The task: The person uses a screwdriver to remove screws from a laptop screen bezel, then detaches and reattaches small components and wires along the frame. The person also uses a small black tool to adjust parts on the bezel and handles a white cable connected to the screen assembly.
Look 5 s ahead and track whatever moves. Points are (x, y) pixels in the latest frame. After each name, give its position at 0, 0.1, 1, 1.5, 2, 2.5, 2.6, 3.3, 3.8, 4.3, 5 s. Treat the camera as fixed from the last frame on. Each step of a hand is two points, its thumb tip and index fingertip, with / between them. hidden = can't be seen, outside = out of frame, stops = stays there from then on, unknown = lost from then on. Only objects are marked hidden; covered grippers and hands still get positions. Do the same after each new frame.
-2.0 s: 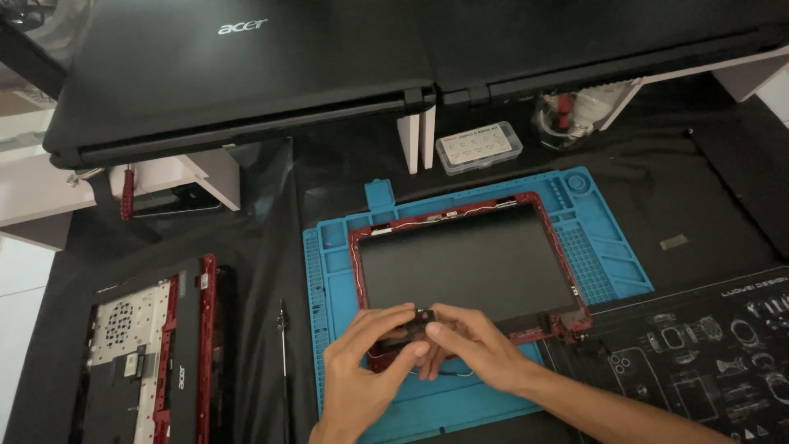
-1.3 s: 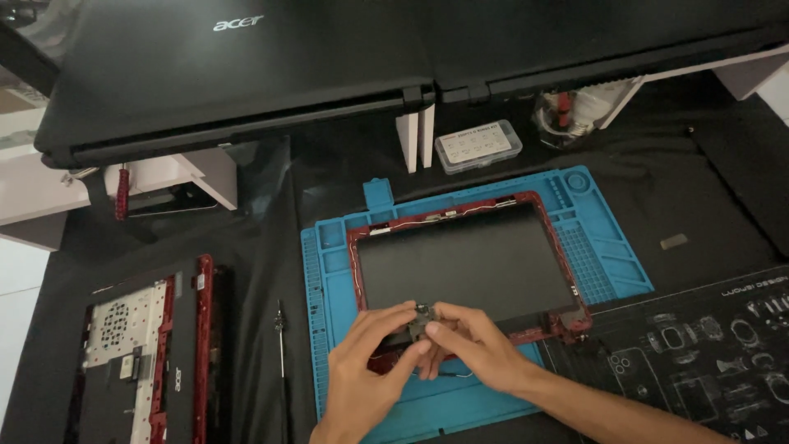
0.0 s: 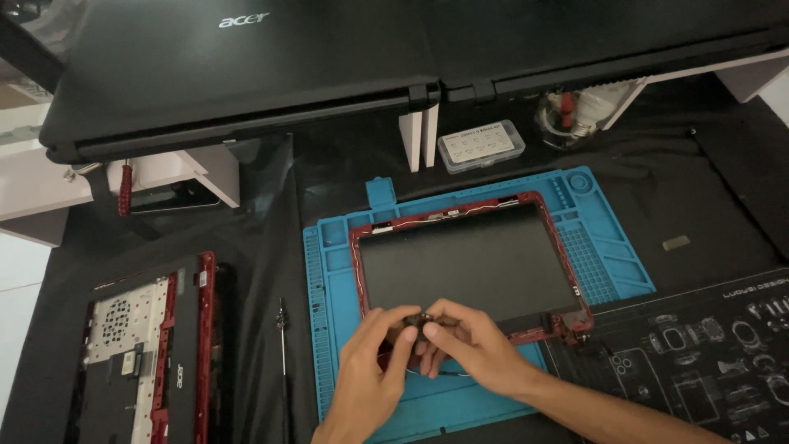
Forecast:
left hand: (410, 330)/(415, 310) (412, 330)/(415, 311) (406, 327)/(405, 329) (412, 330)/(408, 323) (399, 332)/(408, 311) (405, 327)/(406, 309) (405, 328)/(404, 308) (413, 332)/(402, 327) (420, 339)/(400, 342) (420, 337)/(400, 342) (406, 327)/(400, 325)
right hand: (430, 327)/(421, 339) (430, 326)/(419, 336) (427, 330)/(418, 330) (424, 334)/(420, 338) (434, 319)/(420, 307) (430, 326)/(424, 305) (432, 322)/(424, 301) (431, 321)/(426, 325) (432, 322)/(428, 327) (432, 321)/(428, 328) (426, 323)/(421, 318)

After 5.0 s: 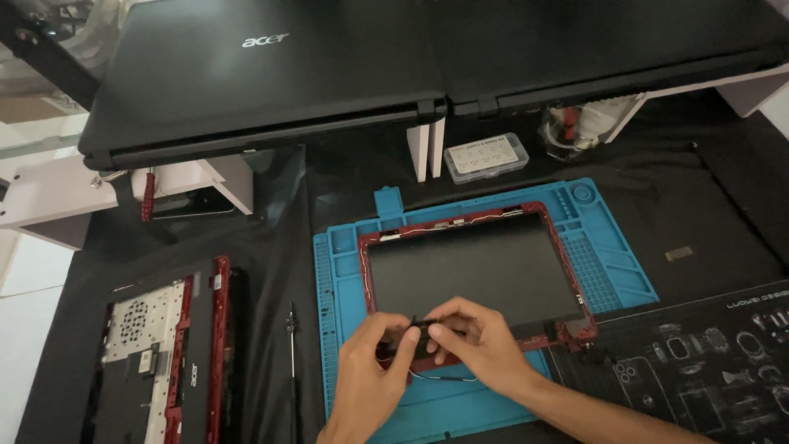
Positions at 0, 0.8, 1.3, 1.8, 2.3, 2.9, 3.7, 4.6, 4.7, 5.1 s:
small black hinge piece: (420, 328) (386, 310) (334, 256) (341, 244) (347, 251) stops
black screwdriver with blue cap: (293, 374) (293, 374) (293, 374) (293, 374) (293, 357) (314, 359) (572, 303) (592, 308) (588, 307) (590, 314)
thin white screen cable: (449, 379) (448, 377) (449, 379) (450, 379) (449, 377) (461, 390) stops
left hand: (414, 333)/(409, 331) (378, 309)/(375, 305) (321, 255)/(319, 248) (330, 242)/(326, 240) (297, 342)/(280, 346) (306, 375)/(299, 368) (599, 312)/(577, 299) (608, 319)/(588, 319) (606, 317)/(586, 320) (605, 328)/(581, 328)
right hand: (434, 330)/(428, 325) (435, 329)/(428, 325) (434, 335)/(428, 332) (434, 338)/(426, 334) (434, 339)/(428, 337) (513, 314)/(508, 306) (618, 355)/(601, 328) (622, 347)/(619, 338) stops

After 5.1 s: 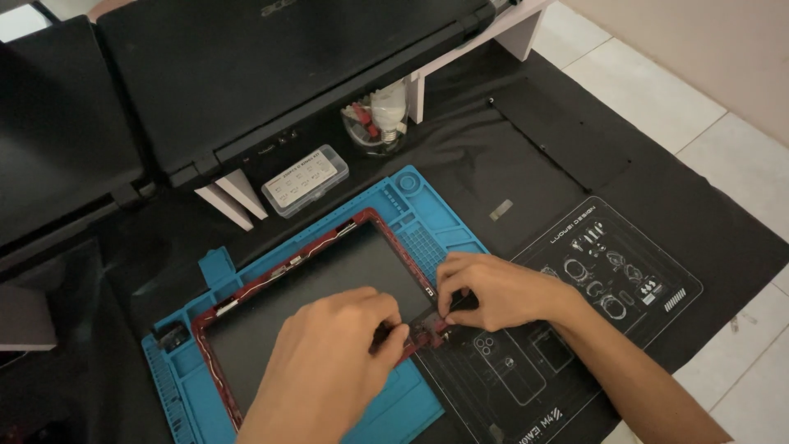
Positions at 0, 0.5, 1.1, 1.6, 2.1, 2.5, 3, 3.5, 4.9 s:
black screwdriver with blue cap: (383, 332) (396, 323) hidden hidden (430, 308) (427, 319) (431, 324) (424, 302) (421, 301)
left hand: (402, 338)/(382, 347) (415, 326)/(401, 313) (436, 307)/(422, 303) (443, 304)/(431, 325) (418, 271)/(432, 344) (435, 298)/(448, 331) (448, 322)/(446, 323) (410, 272)/(441, 312) (413, 282)/(435, 302)
right hand: (451, 323)/(450, 318) (451, 325)/(449, 318) (450, 325)/(451, 316) (453, 322)/(438, 305) (450, 325)/(436, 310) (453, 327)/(446, 311) stops

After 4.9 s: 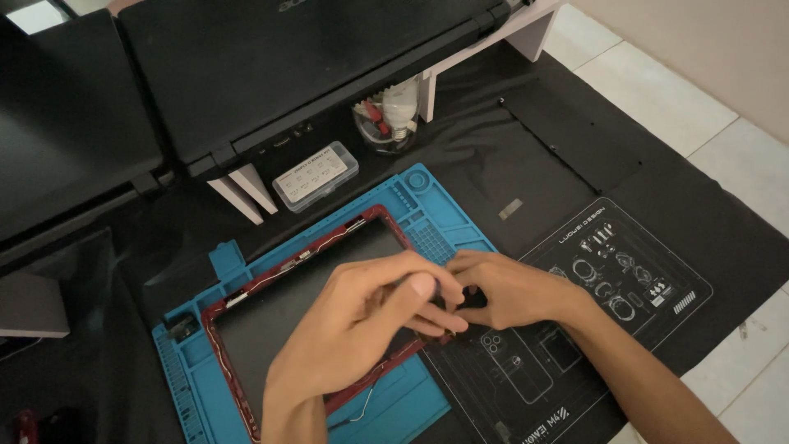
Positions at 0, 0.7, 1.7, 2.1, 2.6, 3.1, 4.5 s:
black screwdriver with blue cap: (435, 294) (435, 304) (432, 303) (432, 309) (402, 288) (363, 281) (404, 286)
left hand: (428, 275)/(448, 295) (440, 291)/(437, 296) (448, 305)/(441, 301) (447, 317)/(436, 304) (422, 286)/(412, 281) (374, 285)/(385, 276) (394, 269)/(392, 272)
right hand: (462, 322)/(452, 306) (458, 323)/(453, 307) (454, 330)/(444, 314) (455, 330)/(447, 316) (450, 331)/(451, 322) (441, 327)/(439, 318) (455, 308)/(432, 284)

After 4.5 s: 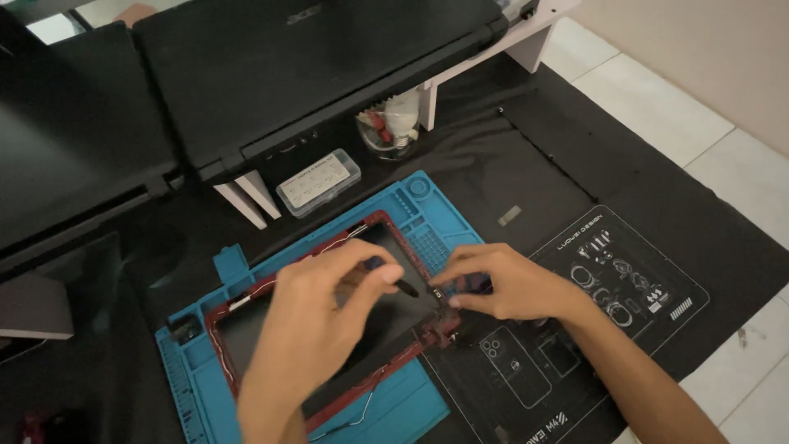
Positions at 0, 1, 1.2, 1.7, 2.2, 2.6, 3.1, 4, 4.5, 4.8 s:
black screwdriver with blue cap: (402, 285) (413, 277) (420, 280) (419, 281) (425, 284) (424, 283) (428, 284) (465, 295) (464, 303) (459, 305)
left hand: (392, 268)/(391, 272) (418, 270)/(410, 272) (426, 278)/(415, 280) (424, 276)/(415, 276) (430, 281)/(422, 277) (430, 278)/(423, 277) (436, 281)/(425, 277) (498, 295)/(489, 283) (491, 304)/(481, 306) (475, 289)/(489, 296)
right hand: (453, 309)/(431, 286) (464, 326)/(435, 297) (464, 325)/(437, 297) (464, 326)/(436, 296) (463, 325)/(439, 297) (463, 325)/(435, 297) (462, 323)/(437, 295) (463, 323)/(448, 300) (456, 322)/(441, 298) (453, 319)/(438, 294)

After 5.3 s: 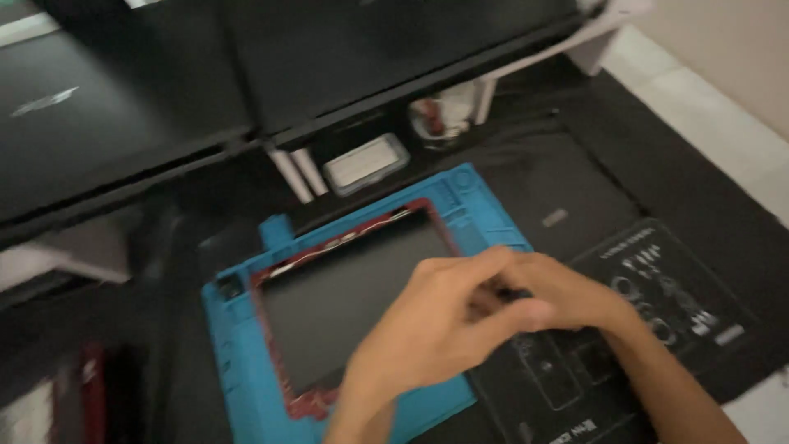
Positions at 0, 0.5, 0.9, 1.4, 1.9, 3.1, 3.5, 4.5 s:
black screwdriver with blue cap: (514, 296) (492, 310) (435, 325) (478, 333) hidden hidden hidden (466, 279)
left hand: (539, 299)/(527, 291) (512, 318)/(511, 301) (462, 332)/(448, 315) (503, 346)/(497, 317) (496, 320)/(495, 304) (498, 317)/(493, 285) (489, 305)/(493, 288) (489, 291)/(482, 270)
right hand: (503, 322)/(493, 297) (508, 301)/(506, 282) (487, 310)/(479, 293) (510, 306)/(506, 291) (506, 300)/(509, 288) (533, 254)/(529, 239) (516, 292)/(513, 271) (506, 316)/(491, 301)

